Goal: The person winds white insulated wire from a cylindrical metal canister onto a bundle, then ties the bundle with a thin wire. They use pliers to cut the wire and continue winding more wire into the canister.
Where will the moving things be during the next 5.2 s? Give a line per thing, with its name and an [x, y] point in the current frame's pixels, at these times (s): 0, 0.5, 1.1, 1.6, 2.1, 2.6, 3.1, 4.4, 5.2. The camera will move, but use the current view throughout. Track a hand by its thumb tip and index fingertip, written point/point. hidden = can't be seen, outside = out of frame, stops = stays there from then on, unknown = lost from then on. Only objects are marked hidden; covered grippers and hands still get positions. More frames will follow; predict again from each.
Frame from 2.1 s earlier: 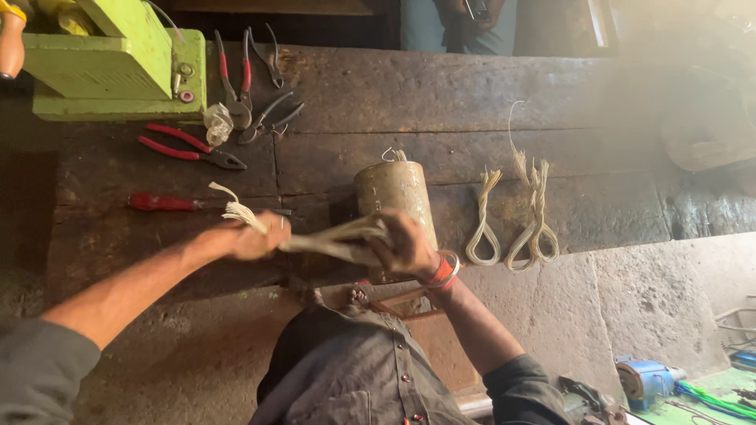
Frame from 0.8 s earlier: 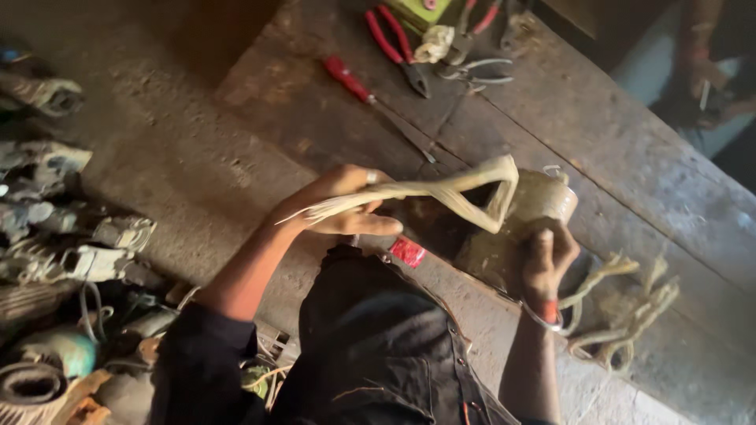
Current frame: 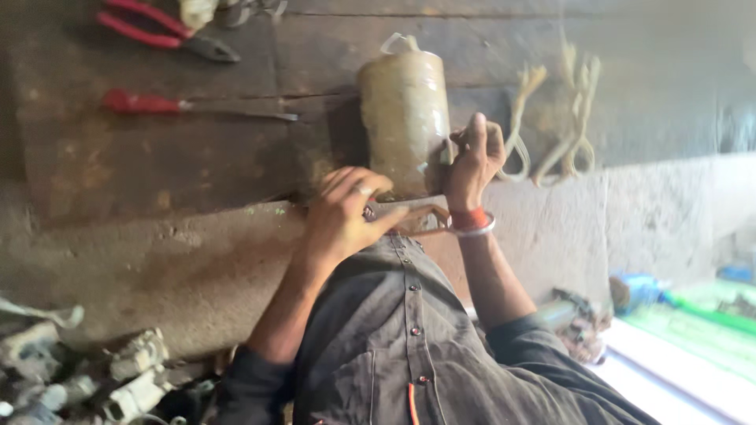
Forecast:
cylindrical metal canister: [405, 123] [432, 90] [422, 101] [416, 84] [431, 107] [442, 116] [446, 94] [441, 105] [438, 102]
left hand: [391, 213]/[378, 189] [438, 178]/[473, 136] [457, 172]/[428, 113] [423, 170]/[379, 121] [453, 183]/[445, 137] [489, 196]/[492, 155] [482, 181]/[489, 150] [481, 184]/[488, 141] [474, 175]/[464, 129]
right hand: [483, 120]/[472, 131] [452, 199]/[458, 176] [430, 202]/[445, 165] [416, 210]/[427, 167] [412, 207]/[432, 182] [401, 204]/[429, 161] [401, 188]/[421, 151] [417, 222]/[423, 211] [413, 218]/[418, 211]

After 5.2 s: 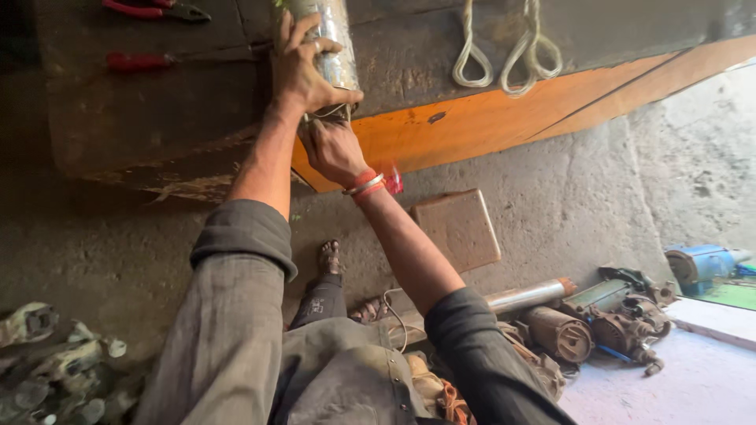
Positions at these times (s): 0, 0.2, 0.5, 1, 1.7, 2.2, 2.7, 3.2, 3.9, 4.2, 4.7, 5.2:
cylindrical metal canister: [317, 50] [312, 48] [305, 47] [299, 47] [304, 51] [301, 51] [301, 47] [302, 52] [300, 53] [298, 45] [302, 48] [305, 55]
white insulated wire bundle: [325, 117] [311, 124] [304, 128] [313, 123] [325, 142] [322, 131] [322, 132] [323, 139] [322, 134] [320, 133] [330, 171] [322, 143]
left hand: [354, 95]/[332, 56] [331, 57]/[324, 50] [322, 48]/[328, 51] [340, 90]/[328, 63] [342, 85]/[331, 64] [339, 84]/[331, 66] [337, 83]/[330, 66] [338, 84]/[330, 67] [347, 89]/[330, 70] [344, 85]/[329, 65] [343, 81]/[332, 59] [336, 80]/[335, 66]
right hand: [304, 138]/[309, 134] [303, 155]/[305, 123] [291, 150]/[302, 117] [289, 136]/[304, 133] [427, 246]/[414, 252] [306, 142]/[313, 134] [307, 147]/[314, 141] [326, 128]/[333, 131] [319, 116]/[323, 117] [311, 114]/[313, 117] [332, 223]/[342, 240] [380, 179]/[380, 180]

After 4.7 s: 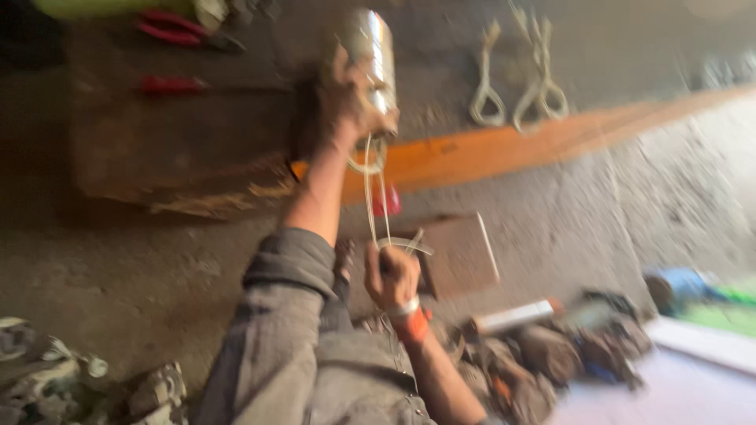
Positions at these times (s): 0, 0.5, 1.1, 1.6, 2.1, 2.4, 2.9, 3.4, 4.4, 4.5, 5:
cylindrical metal canister: [359, 73] [359, 79] [356, 81] [358, 81] [366, 86] [366, 80] [374, 80] [368, 83] [367, 82] [367, 91] [370, 89]
white insulated wire bundle: [374, 189] [367, 161] [384, 144] [383, 147] [384, 161] [386, 163] [390, 156] [399, 170] [393, 158] [391, 166] [405, 189]
left hand: [393, 106]/[385, 85] [386, 104]/[386, 92] [384, 103]/[383, 96] [384, 100]/[381, 98] [398, 118]/[389, 107] [400, 149]/[401, 123] [413, 122]/[409, 116] [406, 122]/[406, 116] [399, 115]/[396, 110] [400, 114]/[397, 108] [405, 111]/[397, 104]
right hand: [379, 238]/[387, 255] [425, 200]/[422, 201] [386, 136]/[386, 134] [375, 133]/[372, 141] [373, 171]/[386, 188] [367, 180]/[382, 191] [484, 347]/[485, 334] [439, 184]/[442, 175] [404, 137]/[408, 137] [400, 143]/[399, 141] [420, 213]/[426, 231]

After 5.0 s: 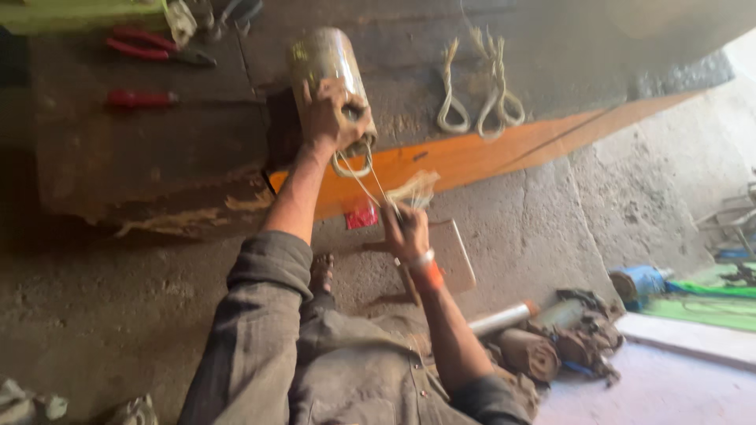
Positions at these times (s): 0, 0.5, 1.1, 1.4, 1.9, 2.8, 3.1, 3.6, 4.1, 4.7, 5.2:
cylindrical metal canister: [331, 90] [329, 86] [327, 89] [327, 89] [351, 107] [338, 74] [344, 87] [353, 97] stops
white insulated wire bundle: [372, 187] [355, 164] [374, 152] [375, 150] [381, 176] [442, 271] [489, 186] [347, 85] [321, 56] [312, 38] [297, 80]
left hand: [366, 110]/[358, 104] [364, 101]/[361, 104] [379, 119]/[362, 105] [379, 126]/[364, 111] [379, 133]/[371, 112] [387, 103]/[382, 104] [383, 114]/[372, 152] [338, 70]/[338, 89] [314, 62]/[301, 67] [365, 30]/[364, 12] [323, 72]/[317, 98]
right hand: [387, 208]/[394, 225] [453, 233]/[464, 215] [335, 164]/[342, 168] [334, 166]/[345, 172] [336, 172]/[341, 181] [436, 274]/[431, 290] [529, 196]/[490, 215] [427, 83]/[405, 120] [364, 38]/[354, 58] [350, 66]/[345, 76] [322, 70]/[330, 91]

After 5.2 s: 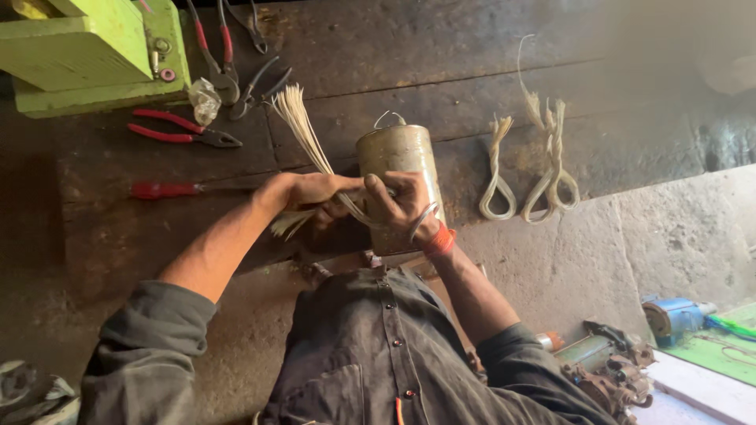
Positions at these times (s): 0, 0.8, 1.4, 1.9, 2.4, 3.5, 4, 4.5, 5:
cylindrical metal canister: [402, 189] [402, 189] [402, 189] [402, 189] [402, 189] [402, 189] [430, 174] [425, 164] [393, 170]
white insulated wire bundle: [337, 189] [299, 199] [295, 193] [283, 213] [292, 251] hidden hidden hidden hidden
left hand: [369, 178]/[362, 211] [333, 205]/[314, 178] [295, 184]/[294, 200] [314, 224]/[286, 195] [286, 246]/[285, 269] [276, 327]/[257, 322] [473, 160]/[463, 122] [464, 137]/[461, 108] [434, 126]/[407, 113]
right hand: [368, 178]/[376, 196] [340, 158]/[344, 167] [341, 186]/[346, 167] [331, 162]/[335, 165] [320, 217]/[331, 208] [371, 154]/[375, 166] [531, 218]/[512, 226] [461, 231]/[482, 208] [437, 226]/[451, 205]

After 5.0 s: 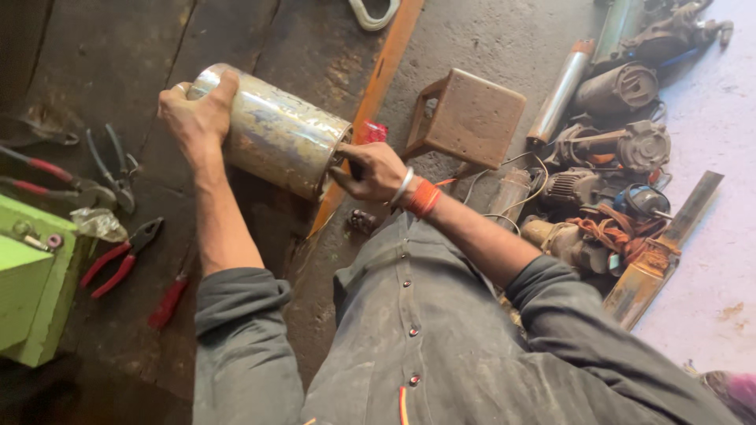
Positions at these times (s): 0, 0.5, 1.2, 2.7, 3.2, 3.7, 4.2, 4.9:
cylindrical metal canister: [272, 132] [271, 120] [262, 143] [260, 164] [266, 165] [255, 145] [257, 159] [252, 150]
left hand: [228, 78]/[201, 88] [203, 59]/[171, 79] [405, 315]/[391, 270] [361, 274]/[322, 231] [363, 204]/[304, 152] [349, 160]/[337, 158] [351, 141]/[335, 140] [343, 159]/[331, 146]
right hand: [330, 174]/[320, 144] [351, 170]/[334, 149] [344, 166]/[318, 165] [340, 154]/[304, 150] [346, 164]/[314, 154] [351, 147]/[324, 145] [348, 139]/[313, 142] [339, 139]/[312, 142]

